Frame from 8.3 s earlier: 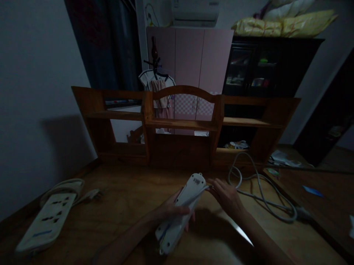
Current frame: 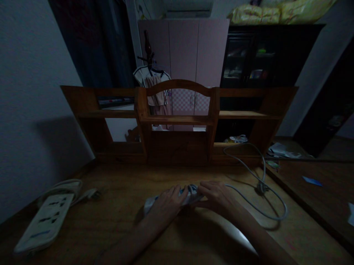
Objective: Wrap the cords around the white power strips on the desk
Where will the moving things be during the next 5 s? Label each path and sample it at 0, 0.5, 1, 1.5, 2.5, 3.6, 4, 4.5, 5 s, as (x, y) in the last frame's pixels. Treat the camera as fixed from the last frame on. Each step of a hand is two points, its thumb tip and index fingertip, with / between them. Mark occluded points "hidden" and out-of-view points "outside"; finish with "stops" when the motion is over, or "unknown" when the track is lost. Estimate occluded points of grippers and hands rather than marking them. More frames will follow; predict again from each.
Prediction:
white power strip with gray cord: (173, 200) (184, 217) (181, 203) (170, 194) (169, 199) (167, 188) (168, 190) (170, 193) (171, 195)
left hand: (183, 203)/(188, 191) (196, 239)/(203, 211) (191, 214)/(192, 189) (180, 194)/(179, 179) (182, 202)/(184, 190) (177, 189)/(172, 176) (171, 189)/(176, 180) (176, 202)/(179, 181) (172, 199)/(182, 183)
right hand: (195, 205)/(199, 196) (205, 203)/(204, 197) (198, 189)/(198, 195) (199, 196)/(193, 192) (195, 197)/(199, 193) (194, 191)/(189, 185) (190, 206)/(188, 205) (190, 209)/(190, 208) (191, 207)/(191, 209)

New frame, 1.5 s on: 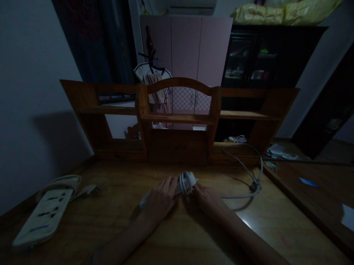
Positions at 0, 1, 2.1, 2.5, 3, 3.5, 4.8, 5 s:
white power strip with gray cord: (169, 191) (168, 197) (167, 185) (167, 188) (169, 191) (170, 192) (188, 215) (188, 217)
left hand: (179, 192)/(179, 177) (180, 200)/(183, 187) (177, 187)/(172, 173) (170, 187)/(175, 178) (175, 199)/(178, 179) (171, 196)/(181, 181) (197, 223)/(196, 210) (193, 216)/(198, 208)
right hand: (198, 194)/(192, 190) (194, 194)/(198, 191) (193, 189)/(189, 183) (188, 204)/(187, 203) (189, 206)/(189, 206) (189, 204)/(189, 206) (192, 192)/(206, 197) (193, 189)/(208, 195)

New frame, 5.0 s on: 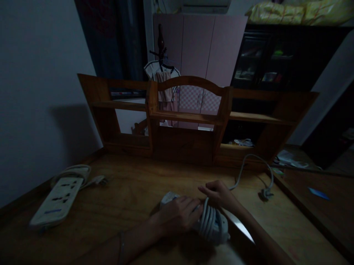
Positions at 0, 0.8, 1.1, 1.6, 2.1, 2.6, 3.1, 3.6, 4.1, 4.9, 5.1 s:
white power strip with gray cord: (193, 216) (177, 182) (169, 174) (178, 190) (186, 201) (192, 215) (189, 205) (179, 187) (174, 178) (171, 185) (177, 188)
left hand: (198, 216)/(203, 208) (188, 185)/(180, 167) (179, 175)/(172, 159) (192, 196)/(187, 174) (192, 211)/(197, 192) (190, 212)/(201, 204) (193, 209)/(195, 191) (181, 188)/(184, 176) (179, 179)/(175, 166) (174, 187)/(178, 170) (178, 191)/(184, 181)
right hand: (199, 188)/(213, 196) (200, 190)/(199, 193) (196, 202)/(190, 197) (194, 207)/(189, 202) (204, 197)/(207, 192) (205, 200)/(203, 199) (203, 190)/(205, 201) (199, 194)/(194, 191) (198, 193)/(192, 187) (191, 211)/(189, 209) (193, 206)/(194, 206)

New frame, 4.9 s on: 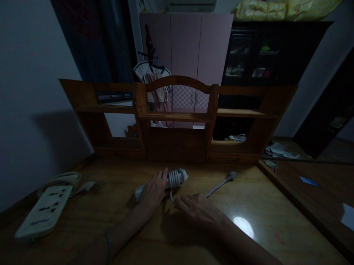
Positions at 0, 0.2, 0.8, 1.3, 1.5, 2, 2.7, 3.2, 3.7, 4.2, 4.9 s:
white power strip with gray cord: (162, 185) (167, 187) (181, 205) (182, 212) (180, 200) (161, 174) (170, 181) (173, 185) (179, 194) (191, 215) (193, 223)
left hand: (166, 186)/(169, 170) (170, 191)/(176, 180) (180, 201)/(190, 190) (178, 208)/(189, 197) (174, 197)/(184, 185) (168, 175)/(163, 162) (171, 186)/(172, 164) (169, 188)/(180, 173) (180, 196)/(189, 188) (189, 210)/(192, 206) (188, 218)/(196, 212)
right hand: (181, 209)/(179, 206) (183, 204)/(184, 203) (195, 188)/(197, 189) (191, 193)/(192, 197) (191, 187)/(188, 191) (188, 200)/(180, 193) (191, 198)/(183, 194) (188, 199)/(188, 198) (188, 198)/(191, 201) (192, 194)/(199, 204) (189, 188)/(199, 202)

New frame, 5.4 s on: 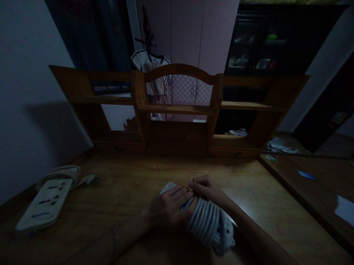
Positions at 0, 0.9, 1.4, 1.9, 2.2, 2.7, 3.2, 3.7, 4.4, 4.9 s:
white power strip with gray cord: (196, 216) (174, 187) (175, 184) (176, 183) (181, 187) (185, 186) (191, 179) (258, 178) stops
left hand: (187, 209)/(197, 202) (175, 171)/(183, 185) (170, 170)/(182, 184) (171, 171)/(183, 184) (184, 183)/(189, 186) (193, 203)/(194, 192) (192, 208)/(187, 173) (188, 196)/(179, 168) (190, 197)/(185, 171) (191, 198)/(186, 173)
right hand: (190, 184)/(198, 194) (188, 184)/(188, 181) (190, 187)/(190, 177) (194, 183)/(191, 171) (196, 183)/(189, 171) (183, 183)/(193, 159) (186, 177)/(196, 150) (251, 170)/(256, 161) (252, 172)/(258, 170) (252, 174)/(257, 164)

